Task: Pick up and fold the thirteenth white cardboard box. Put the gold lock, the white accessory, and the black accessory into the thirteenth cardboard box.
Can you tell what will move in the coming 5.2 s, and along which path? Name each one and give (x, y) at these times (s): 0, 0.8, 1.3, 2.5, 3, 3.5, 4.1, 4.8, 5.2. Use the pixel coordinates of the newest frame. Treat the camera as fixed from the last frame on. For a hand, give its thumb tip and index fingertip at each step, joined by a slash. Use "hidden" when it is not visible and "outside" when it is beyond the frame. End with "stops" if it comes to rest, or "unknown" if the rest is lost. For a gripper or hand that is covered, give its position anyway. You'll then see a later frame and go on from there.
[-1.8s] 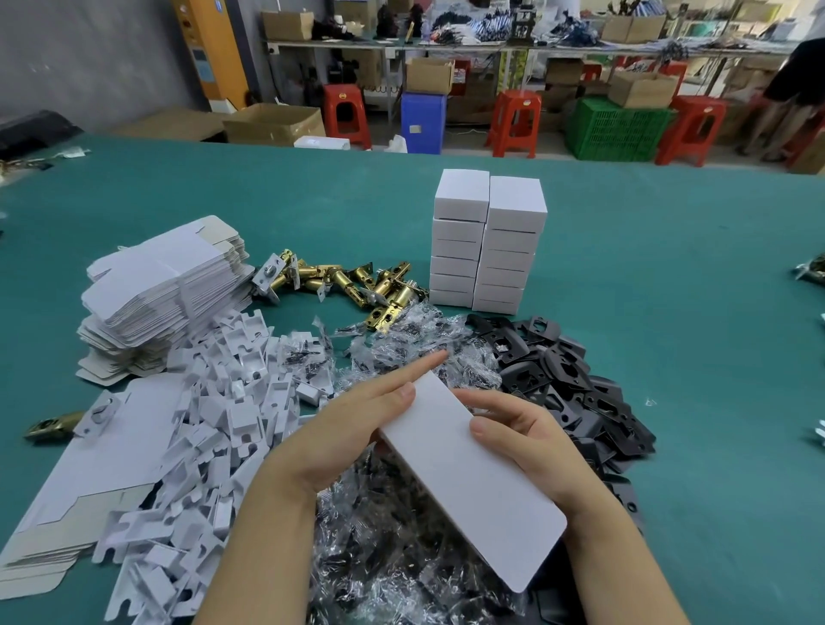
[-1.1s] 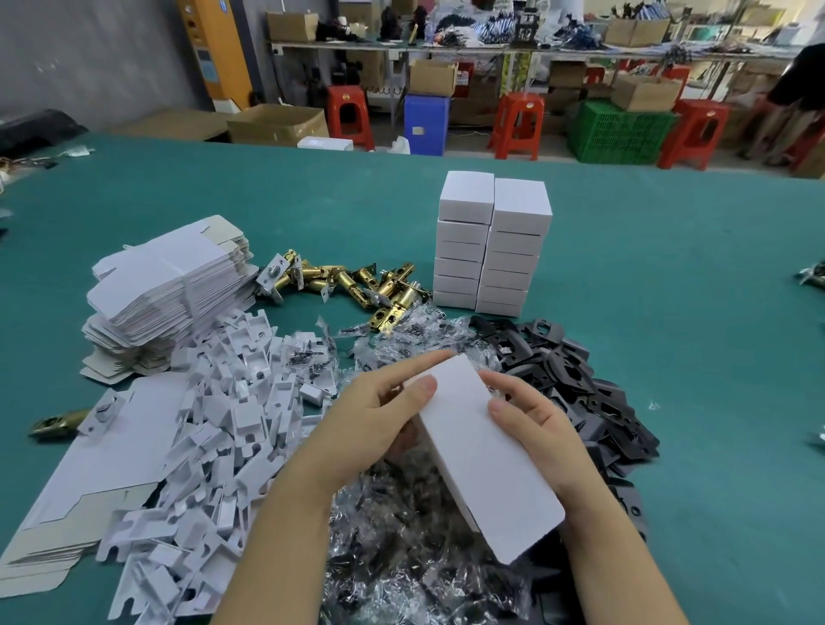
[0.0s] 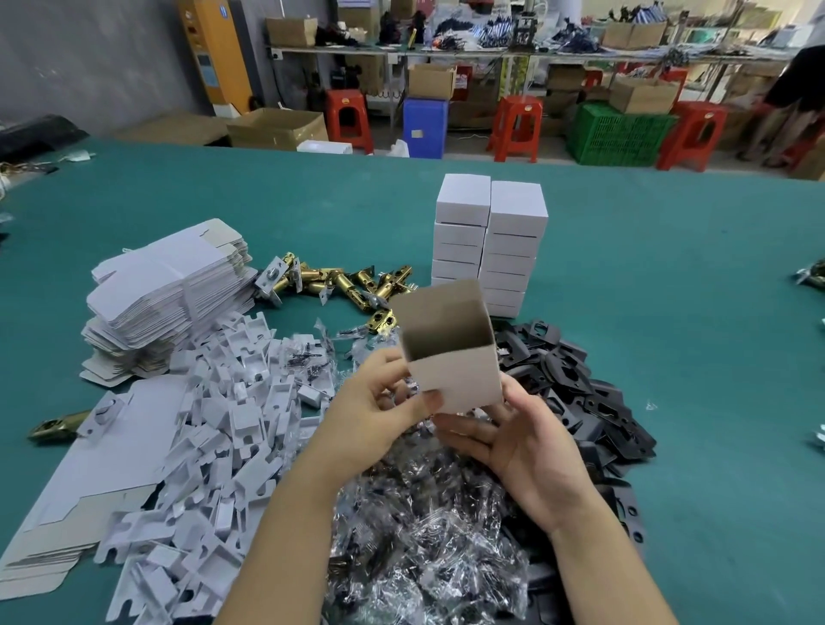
white cardboard box: (450, 361) (474, 362) (467, 370) (488, 358) (491, 355) (478, 361) (472, 366) (455, 374) (446, 373)
gold lock latch: (276, 274) (276, 274) hidden hidden (409, 376) (400, 373) (477, 304) (405, 311) hidden
left hand: (444, 394)/(447, 365) (377, 316)/(390, 346) (281, 273)/(276, 262) (389, 321)/(393, 323) (434, 350)/(429, 335) (416, 347)/(405, 342) (463, 273)/(462, 264) (442, 322)/(452, 311) (354, 293)/(362, 304)
right hand: (498, 378)/(466, 363) (464, 408)/(467, 379) (455, 413)/(460, 384) (471, 408)/(474, 372) (477, 401)/(476, 369) (469, 406)/(467, 370) (468, 407)/(463, 371) (460, 406)/(455, 369) (455, 410)/(456, 379)

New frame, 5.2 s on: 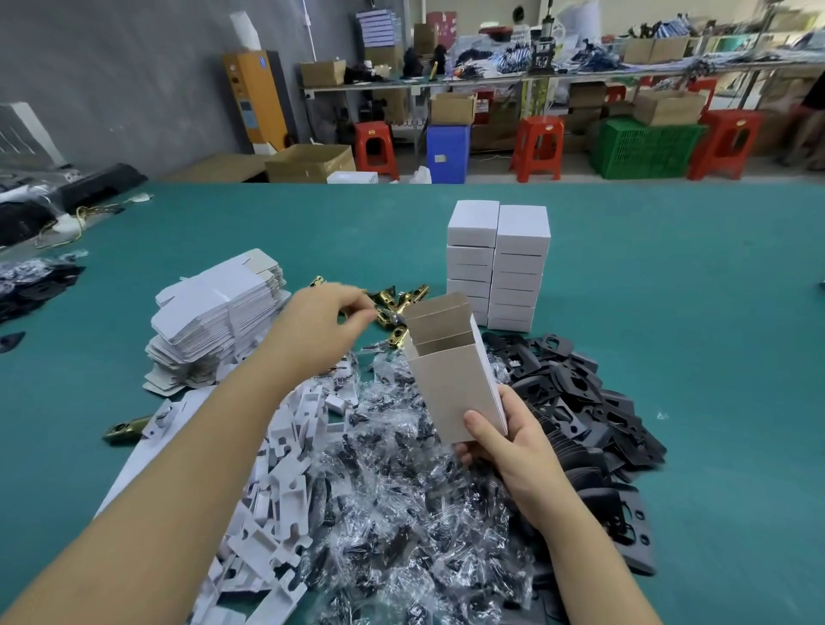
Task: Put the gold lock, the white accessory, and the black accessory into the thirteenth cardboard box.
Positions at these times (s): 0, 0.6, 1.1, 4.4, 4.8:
white cardboard box: (454, 380) (470, 372) (473, 371) (447, 319) (467, 370)
black strike plate: hidden hidden hidden (586, 342) (442, 305)
left hand: (373, 311)/(379, 320) (344, 382)/(345, 390) (369, 335)/(386, 327) (592, 341)/(590, 338) (428, 283)/(437, 288)

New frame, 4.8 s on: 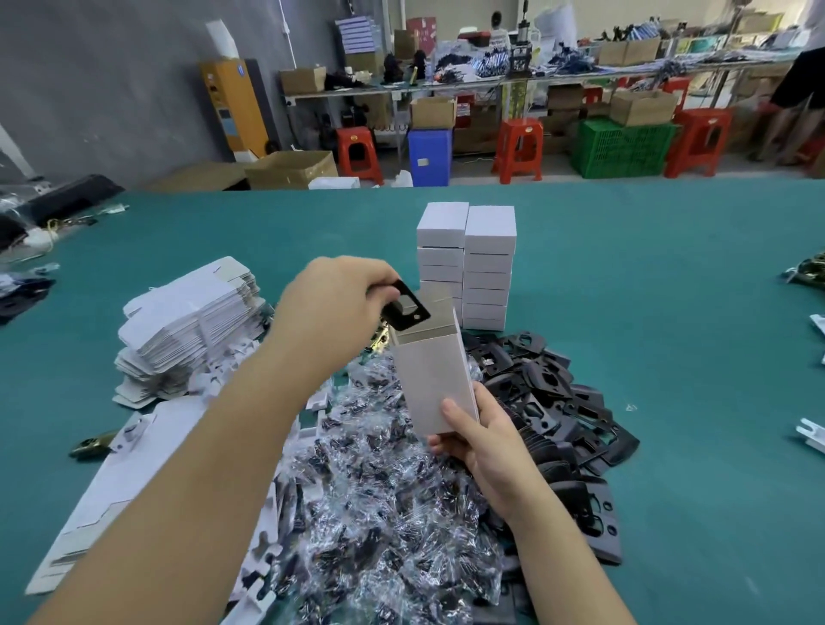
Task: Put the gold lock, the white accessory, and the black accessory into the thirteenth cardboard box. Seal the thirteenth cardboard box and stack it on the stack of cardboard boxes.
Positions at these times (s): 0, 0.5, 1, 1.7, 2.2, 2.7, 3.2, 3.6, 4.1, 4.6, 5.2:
white cardboard box: (434, 370) (439, 376) (449, 365) (451, 364) (447, 365) (440, 368) (443, 373) (455, 362) (435, 387) (429, 410) (425, 413)
black strike plate: (404, 305) (443, 333) hidden hidden hidden hidden hidden hidden hidden hidden hidden
small clear bag of screws: hidden hidden hidden hidden (370, 353) (405, 286) (427, 307) (441, 321) (429, 350) (426, 374) (425, 381)
left hand: (389, 284)/(399, 289) (438, 323)/(438, 340) (441, 290)/(448, 313) (376, 375)/(381, 367) (363, 335)/(368, 341) (396, 262)/(405, 262) (457, 304)/(462, 291) (417, 315)/(413, 290) (424, 382)/(415, 341) (408, 385)/(412, 364) (404, 370)/(418, 345)
right hand: (437, 403)/(437, 380) (437, 404)/(436, 380) (448, 400)/(445, 375) (446, 400)/(449, 375) (446, 400)/(447, 376) (441, 401)/(439, 378) (439, 402)/(438, 379) (449, 396)/(447, 370) (451, 392)/(476, 339) (448, 399)/(449, 375) (452, 397)/(444, 375)

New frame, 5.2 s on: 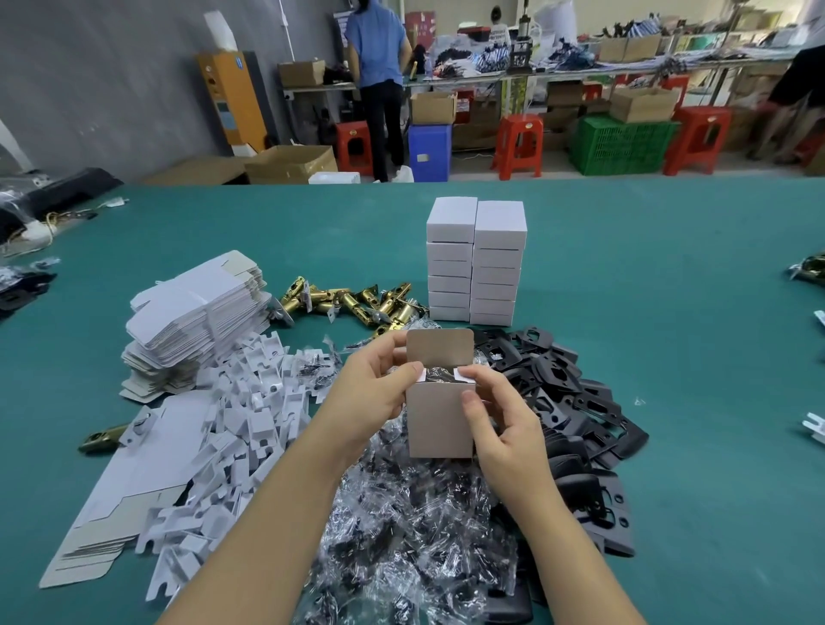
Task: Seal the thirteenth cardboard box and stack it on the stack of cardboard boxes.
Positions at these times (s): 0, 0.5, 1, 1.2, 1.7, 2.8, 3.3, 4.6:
white cardboard box: (440, 407) (440, 408) (442, 412) (442, 414) (441, 415) (442, 416) (443, 417) (518, 190)
left hand: (418, 364)/(432, 339) (417, 362)/(437, 341) (436, 377)/(436, 380) (443, 387)/(449, 355) (437, 378)/(449, 353) (432, 387)/(465, 362) (425, 386)/(463, 360) (490, 197)/(509, 175)
right hand: (467, 391)/(458, 369) (472, 386)/(464, 359) (485, 381)/(469, 363) (468, 388)/(466, 367) (467, 384)/(468, 360) (472, 390)/(463, 365) (472, 395)/(462, 375) (478, 395)/(467, 386)

